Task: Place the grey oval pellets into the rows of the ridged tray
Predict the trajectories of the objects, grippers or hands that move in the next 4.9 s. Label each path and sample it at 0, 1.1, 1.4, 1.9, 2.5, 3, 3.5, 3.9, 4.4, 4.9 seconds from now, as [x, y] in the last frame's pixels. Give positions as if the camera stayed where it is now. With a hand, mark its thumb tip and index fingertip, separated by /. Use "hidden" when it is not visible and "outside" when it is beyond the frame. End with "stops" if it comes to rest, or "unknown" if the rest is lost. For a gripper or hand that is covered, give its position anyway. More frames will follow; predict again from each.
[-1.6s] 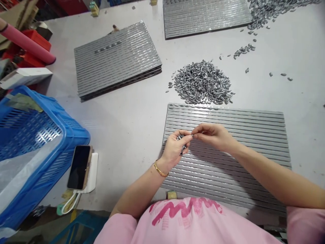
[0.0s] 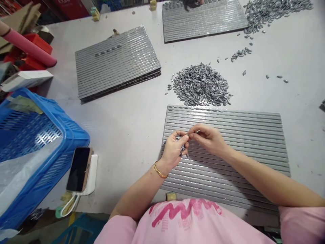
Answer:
handful of grey oval pellets: [181, 144] [184, 146] [184, 146] [183, 145] [181, 145] [181, 145] [181, 145] [181, 145] [175, 144] [175, 145]
grey oval pellet: [188, 134] [226, 111] [225, 111] hidden hidden hidden hidden hidden hidden hidden
grey oval pellet: hidden hidden hidden hidden [188, 135] [235, 112] [232, 111] [232, 112] hidden hidden
left hand: [192, 136]/[186, 136] [190, 136]/[186, 134] [191, 134]/[187, 137] [192, 137]/[189, 136] [192, 137]/[187, 137] [187, 132]/[186, 137] [186, 132]/[186, 136] [186, 132]/[186, 136] [176, 130]/[178, 134] [175, 130]/[176, 135]
right hand: [190, 135]/[189, 136] [230, 112]/[227, 112] [230, 112]/[227, 112] [226, 113]/[225, 111] [192, 138]/[186, 136] [239, 113]/[235, 115] [236, 111]/[232, 113] [236, 112]/[232, 114] [209, 147]/[202, 144] [193, 154]/[193, 157]

